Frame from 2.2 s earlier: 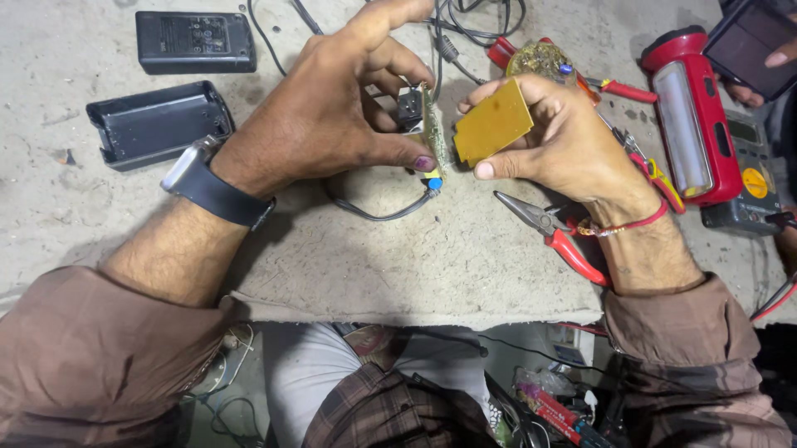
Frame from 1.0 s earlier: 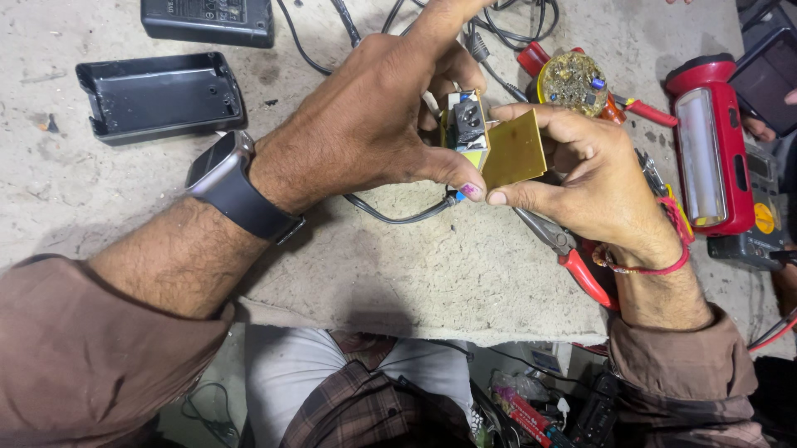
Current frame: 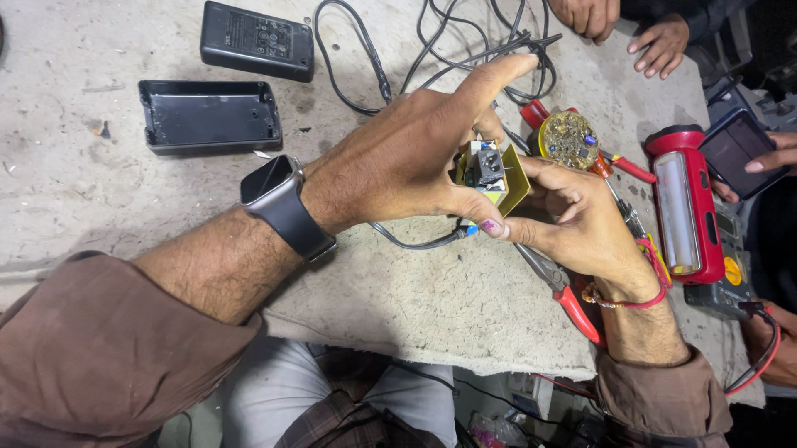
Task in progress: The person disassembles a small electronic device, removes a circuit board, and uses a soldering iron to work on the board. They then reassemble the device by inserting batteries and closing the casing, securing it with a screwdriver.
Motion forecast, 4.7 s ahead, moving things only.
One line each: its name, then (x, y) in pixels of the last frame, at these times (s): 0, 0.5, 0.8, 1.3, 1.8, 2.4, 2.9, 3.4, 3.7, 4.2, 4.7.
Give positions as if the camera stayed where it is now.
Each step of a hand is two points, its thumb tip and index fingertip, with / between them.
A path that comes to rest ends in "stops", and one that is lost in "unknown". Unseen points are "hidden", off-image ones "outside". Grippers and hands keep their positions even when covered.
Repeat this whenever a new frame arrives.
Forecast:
power adapter circuit board: (483, 172) (484, 172) (483, 175) (433, 152) (435, 232) (450, 245) (458, 248) (465, 249) stops
green and yellow shield plate: (514, 180) (515, 180) (509, 183) (457, 170) (439, 204) (442, 213) (444, 219) (448, 216) (456, 218) stops
black adapter cable: (413, 246) (415, 245) (414, 247) (400, 246) (475, 145) (489, 143) stops
left hand: (492, 233)/(523, 51) (495, 235)/(527, 46) (495, 237)/(524, 50) (454, 206)/(478, 79) (428, 244)/(424, 173) (436, 246)/(453, 187) (458, 253)/(469, 211) (464, 256)/(474, 209) stops
right hand: (495, 230)/(492, 170) (496, 230)/(493, 167) (493, 234)/(491, 164) (453, 231)/(466, 154) (467, 249)/(470, 180) (485, 227)/(472, 207) (483, 228)/(472, 211) (482, 221)/(471, 203) (522, 214)/(520, 206) (491, 245)/(494, 230) (486, 250)/(489, 234)

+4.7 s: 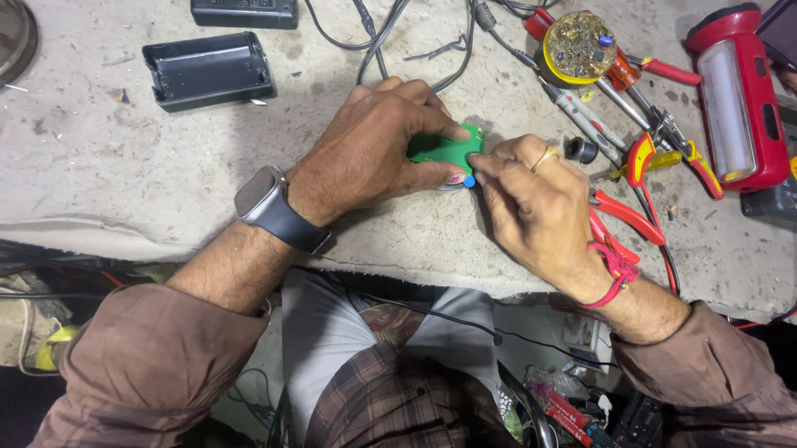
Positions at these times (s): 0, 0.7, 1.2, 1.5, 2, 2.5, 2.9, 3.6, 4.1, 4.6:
grey-blue soldering iron: hidden hidden (749, 359) (734, 334) (710, 292) (523, 109) (510, 94) (545, 86) (507, 129) (701, 143)
left hand: (458, 185)/(459, 132) (457, 193)/(460, 137) (456, 183)/(453, 118) (452, 187)/(448, 123) (445, 182)/(449, 115) (449, 175)/(458, 115) (449, 180)/(460, 112) (446, 173)/(446, 119) stops
right hand: (478, 177)/(477, 158) (768, 375)/(723, 354) (759, 371)/(732, 364) (756, 381)/(733, 370) (736, 325)/(725, 317) (465, 180)/(507, 100) (463, 172)/(506, 103) (466, 169)/(535, 101) (463, 168)/(502, 148) (722, 186)/(712, 144)

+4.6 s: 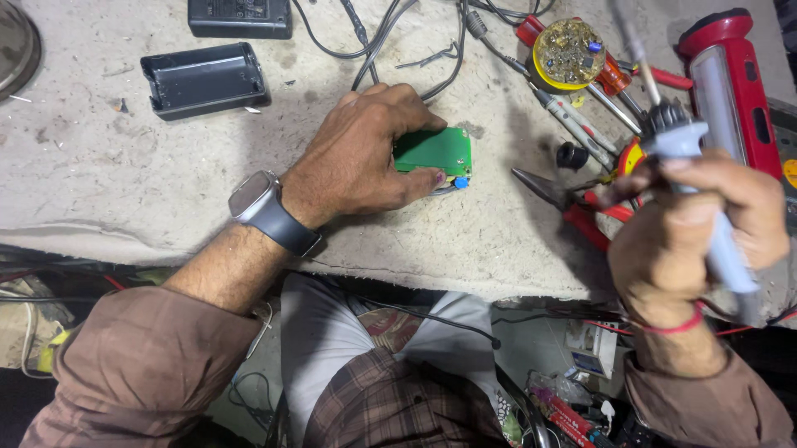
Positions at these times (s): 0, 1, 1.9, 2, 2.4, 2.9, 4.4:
power adapter circuit board: (446, 179) (444, 179) (441, 178) (443, 177) (444, 177) (441, 176) (422, 177)
grey-blue soldering iron: (682, 152) (641, 192) (619, 216) (617, 209) (719, 197) (536, 112) (484, 101)
left hand: (433, 178)/(435, 130) (434, 181)/(438, 131) (437, 181)/(438, 133) (438, 180)/(438, 129) (436, 179)/(437, 132) (438, 182)/(438, 126) (398, 185)/(398, 80)
right hand: (702, 194)/(694, 152) (671, 204)/(659, 184) (649, 232)/(635, 207) (653, 222)/(638, 201) (767, 209)/(736, 210) (495, 172)/(527, 123) (453, 172)/(481, 109)

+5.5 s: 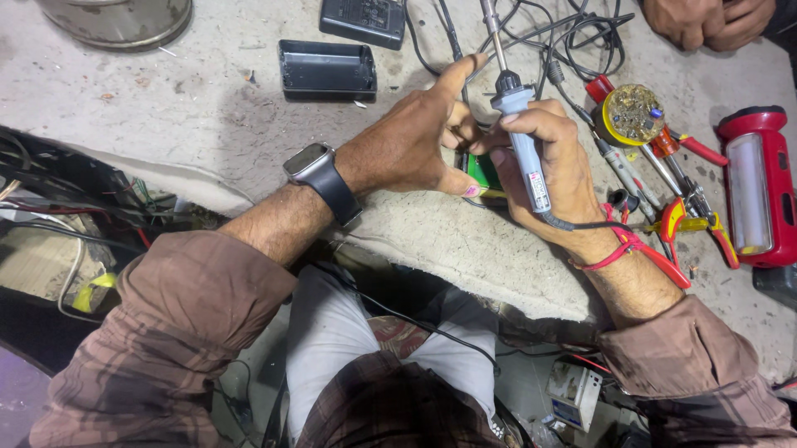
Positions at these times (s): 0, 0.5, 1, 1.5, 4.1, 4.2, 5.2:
power adapter circuit board: (483, 192) (485, 193) (500, 194) (502, 194) (470, 198) (476, 200) (547, 171)
green and yellow shield plate: (479, 169) (479, 166) (505, 170) (504, 169) (477, 173) (486, 175) (556, 147)
grey-blue soldering iron: (514, 107) (519, 131) (781, 159) (614, 204) outside outside outside
black adapter cable: (543, 75) (543, 75) (543, 75) (543, 75) (543, 75) (543, 75) (574, 94)
left hand: (469, 187)/(474, 51) (469, 189)/(478, 67) (469, 187)/(483, 74) (474, 192)/(488, 86) (453, 207)/(468, 119) (455, 197)/(471, 106) (515, 167)/(586, 28)
right hand: (499, 150)/(512, 122) (503, 165)/(517, 148) (750, 211)/(769, 188) (629, 212)/(645, 215) outside outside (620, 271)/(678, 241)

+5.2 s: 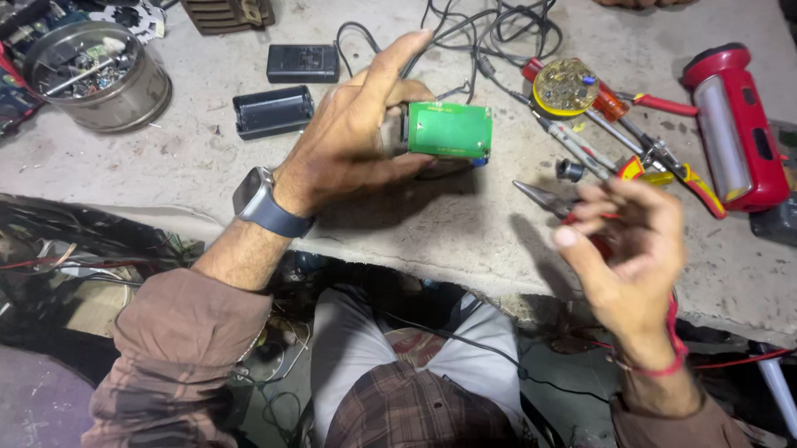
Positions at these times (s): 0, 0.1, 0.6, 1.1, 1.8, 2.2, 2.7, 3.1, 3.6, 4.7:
power adapter circuit board: (448, 152) (463, 121) (400, 74) (416, 111) (495, 73) (447, 126) (422, 163) (414, 167) (419, 173) (434, 142)
green and yellow shield plate: (450, 129) (467, 100) (392, 106) (423, 137) (480, 97) hidden hidden hidden hidden hidden
hollow black plastic casing half: (273, 111) (273, 111) (273, 111) (273, 111) (271, 104) (380, 151) (394, 188) (380, 194) (358, 194) (452, 143)
black adapter cable: (473, 81) (460, 159) (463, 132) (472, 159) (480, 128) (431, 39) (437, 114) (433, 117) (439, 118) (492, 80)
left hand: (434, 156)/(419, 27) (444, 137)/outside (344, 104)/(371, 40) (394, 125)/(399, 92) (278, 146)/(235, 61) (374, 191)/(349, 66) (389, 211)/(339, 91) (390, 210)/(330, 96) (385, 207)/(317, 98) (444, 180)/(434, 108)
right hand: (565, 235)/(615, 194) (509, 208)/(541, 133) (472, 171)/(455, 123) (491, 99)/(439, 108) (526, 119)/(512, 71) (476, 174)/(464, 103) (450, 198)/(436, 143) (447, 200)/(427, 142) (447, 209)/(430, 151) (463, 175)/(463, 92)

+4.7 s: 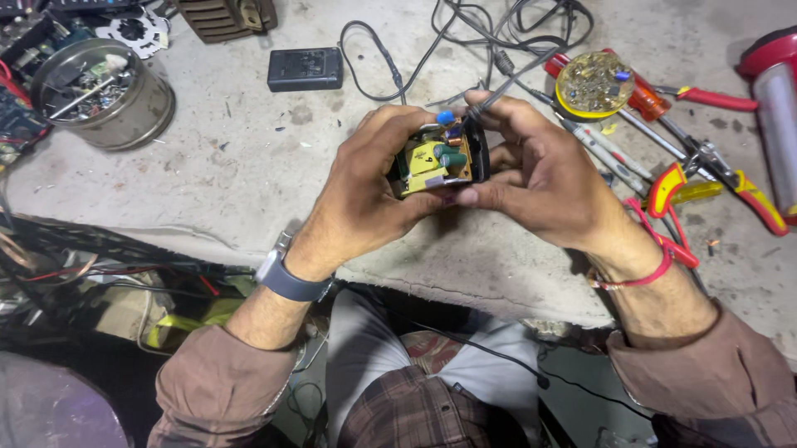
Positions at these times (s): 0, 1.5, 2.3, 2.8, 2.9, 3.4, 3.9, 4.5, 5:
power adapter circuit board: (436, 159) (470, 181) (468, 178) (443, 177) (444, 178) (452, 182) (450, 179) (445, 170) (446, 178)
hollow black plastic casing half: (455, 162) (441, 167) (448, 164) (419, 163) (418, 163) (428, 163) (422, 160) (420, 151) (427, 153)
black adapter cable: (504, 85) (510, 100) (505, 97) (473, 100) (488, 103) (530, 131) (523, 132) (486, 132) (522, 142)
left hand: (449, 199)/(435, 122) (452, 208)/(432, 142) (461, 217)/(433, 129) (437, 189)/(423, 131) (433, 181)/(424, 134) (435, 184)/(437, 144) (441, 191)/(435, 133) (438, 191)/(423, 126) (429, 187)/(426, 126)
right hand: (469, 196)/(469, 101) (491, 211)/(475, 137) (491, 214)/(489, 119) (478, 229)/(460, 128) (491, 180)/(474, 117) (482, 185)/(489, 168) (458, 206)/(473, 180) (452, 196)/(469, 161) (463, 187)/(507, 161)

